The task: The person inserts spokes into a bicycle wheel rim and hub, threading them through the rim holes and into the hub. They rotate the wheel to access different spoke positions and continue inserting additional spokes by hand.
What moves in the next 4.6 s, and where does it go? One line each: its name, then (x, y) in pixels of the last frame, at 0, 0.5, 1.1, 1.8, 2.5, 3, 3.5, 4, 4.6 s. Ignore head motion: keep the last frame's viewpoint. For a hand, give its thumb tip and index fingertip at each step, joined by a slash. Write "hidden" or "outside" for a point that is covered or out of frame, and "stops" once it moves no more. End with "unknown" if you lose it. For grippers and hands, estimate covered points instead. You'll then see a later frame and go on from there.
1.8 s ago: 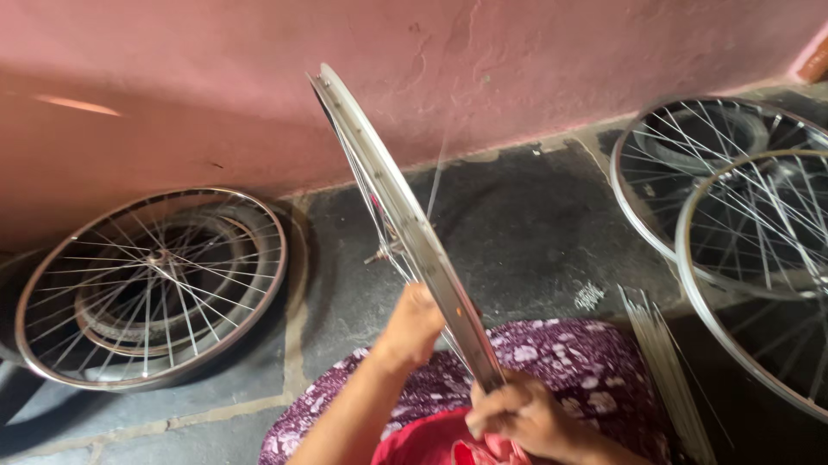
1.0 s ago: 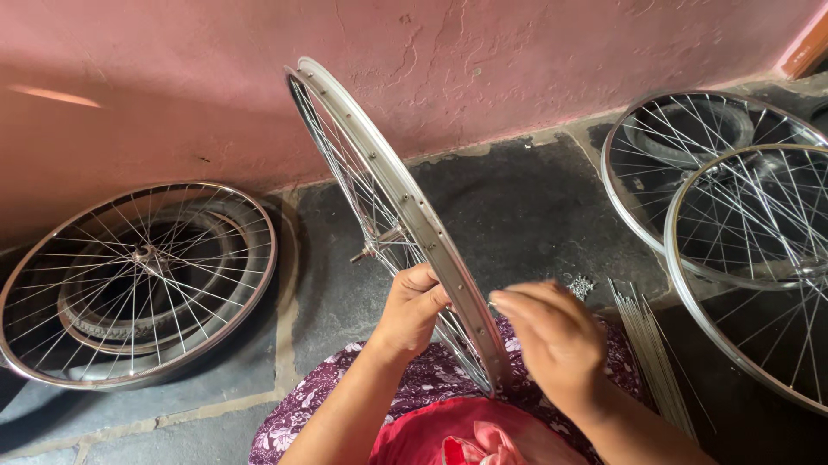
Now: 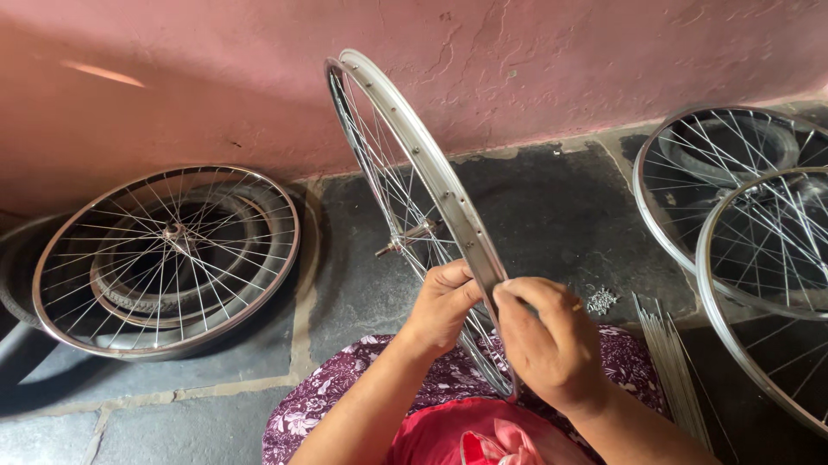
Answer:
silver spoked bicycle wheel: (420, 229) (418, 232) (411, 238) (405, 235) (402, 237) (401, 228) (407, 217) (443, 227) (432, 198)
left hand: (485, 285)/(496, 280) (479, 291)/(493, 290) (468, 299)/(475, 303) (465, 312)/(467, 306) (463, 302)/(477, 302) (422, 334)/(363, 260) (334, 328)/(306, 246) (363, 359)/(336, 259) (352, 219)/(358, 146)
right hand: (501, 304)/(497, 292) (501, 329)/(492, 305) (500, 311)/(498, 292) (457, 311)/(447, 307) (467, 310)/(447, 308) (444, 357)/(434, 352) (450, 339)/(441, 318) (451, 323)/(445, 292) (436, 317)/(416, 308)

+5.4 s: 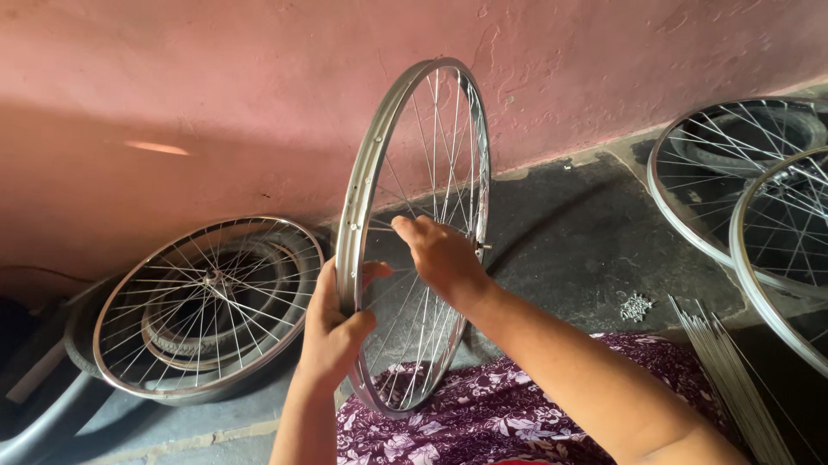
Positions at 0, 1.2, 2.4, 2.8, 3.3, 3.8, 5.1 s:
silver spoked bicycle wheel: (417, 235) (414, 244) (394, 239) (398, 237) (397, 235) (403, 234) (438, 250)
left hand: (366, 319)/(362, 249) (406, 389)/(371, 343) (372, 373)/(353, 314) (357, 378)/(349, 311) (365, 372)/(356, 310) (400, 356)/(391, 303) (487, 312)/(494, 312)
right hand: (415, 236)/(402, 223) (406, 243)/(399, 252) (634, 291)/(634, 287) (630, 280)/(632, 286) (641, 291)/(640, 292) (560, 278)/(560, 279) (529, 436)/(524, 430)

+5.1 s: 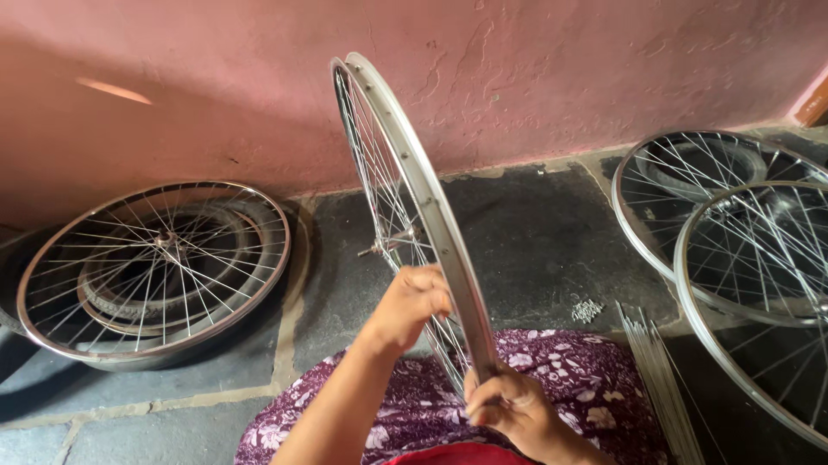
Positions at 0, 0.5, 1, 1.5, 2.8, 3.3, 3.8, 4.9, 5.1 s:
silver spoked bicycle wheel: (409, 232) (403, 232) (405, 232) (402, 233) (399, 234) (397, 234) (398, 232) (368, 230) (386, 232)
left hand: (450, 298)/(457, 299) (460, 284)/(469, 283) (459, 284)/(469, 282) (466, 284)/(473, 280) (461, 283)/(475, 292) (458, 284)/(470, 296) (460, 287)/(475, 299) (325, 339)/(316, 280) (322, 364)/(309, 297)
right hand: (476, 419)/(472, 414) (543, 338)/(542, 326) (488, 293)/(483, 279) (481, 292)/(480, 279) (466, 411)/(468, 344) (464, 410)/(464, 351) (464, 409)/(461, 352) (435, 351)/(435, 322) (469, 331)/(473, 303)

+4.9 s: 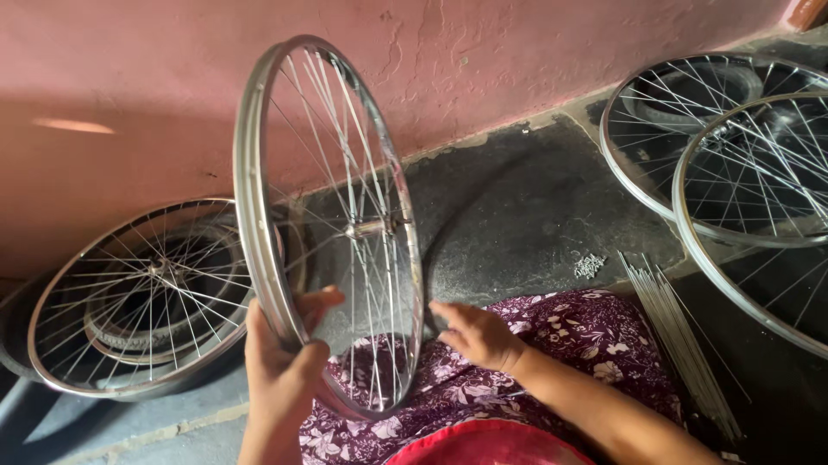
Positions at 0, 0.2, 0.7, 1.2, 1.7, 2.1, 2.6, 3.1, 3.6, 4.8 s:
silver spoked bicycle wheel: (343, 227) (364, 226) (384, 223) (387, 223) (388, 223) (387, 222) (384, 220) (387, 219) (402, 221) (413, 218)
left hand: (319, 345)/(298, 288) (321, 369)/(295, 306) (330, 362)/(316, 306) (336, 360)/(327, 312) (340, 361)/(329, 312) (340, 362)/(331, 314) (342, 359)/(328, 314) (349, 356)/(332, 317) (373, 367)/(357, 340) (393, 330)/(350, 266)
right hand: (441, 333)/(435, 304) (472, 306)/(472, 278) (452, 222)/(454, 203) (418, 197)/(423, 187) (428, 210)/(432, 197) (430, 224)/(431, 211) (398, 257)/(367, 241) (393, 256)/(357, 243) (399, 236)/(387, 226) (392, 256)/(390, 258)

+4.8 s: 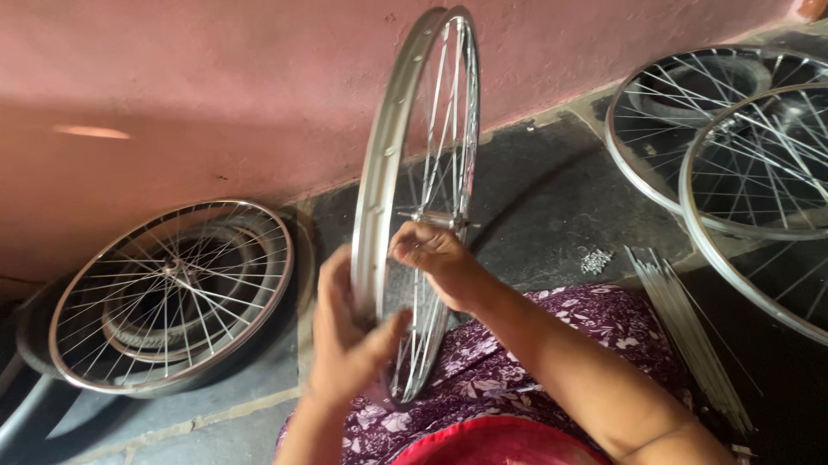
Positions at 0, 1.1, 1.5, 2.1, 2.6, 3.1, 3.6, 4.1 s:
silver spoked bicycle wheel: (419, 213) (344, 212) (335, 209) (359, 206) (382, 217) (382, 223) (377, 228) (373, 231)
left hand: (401, 322)/(358, 260) (325, 365)/(306, 325) (328, 367)/(309, 328) (359, 318)/(352, 289) (448, 292)/(433, 265) (420, 265)/(431, 256) (423, 265)/(433, 263) (413, 266)/(420, 256)
right hand: (399, 252)/(397, 253) (586, 257)/(585, 249) (593, 247)/(596, 249) (532, 264)/(529, 259) (455, 411)/(451, 402) (450, 410)/(445, 405) (471, 403)/(464, 399) (472, 275)/(465, 265)

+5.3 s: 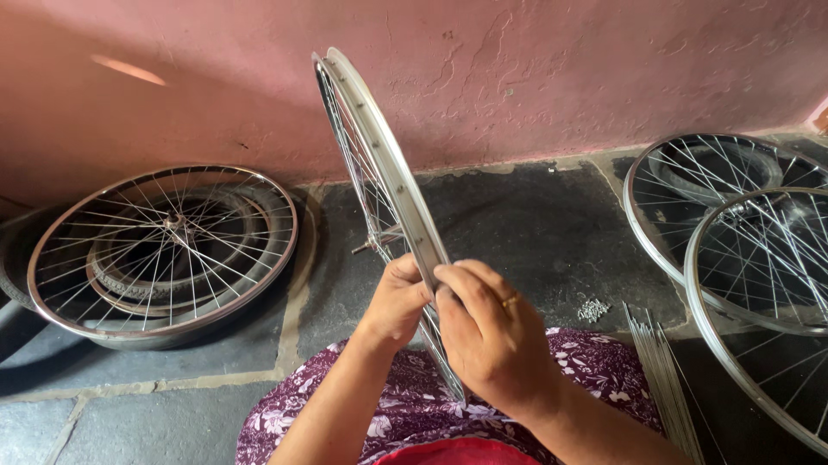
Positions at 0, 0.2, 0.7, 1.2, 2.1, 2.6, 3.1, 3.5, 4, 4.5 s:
left hand: (433, 284)/(444, 270) (433, 286)/(445, 282) (445, 287)/(456, 287) (444, 285)/(452, 291) (444, 282)/(460, 287) (446, 295)/(453, 284) (416, 265)/(423, 254) (416, 246)/(424, 243) (415, 250)/(417, 247) (385, 214)/(388, 197)
right hand: (441, 301)/(441, 285) (444, 313)/(443, 289) (493, 343)/(491, 311) (459, 331)/(445, 323) (460, 342)/(448, 332) (455, 346)/(442, 340) (447, 352)/(440, 347) (444, 350)/(437, 349) (442, 351)/(442, 358) (433, 379)/(434, 370)

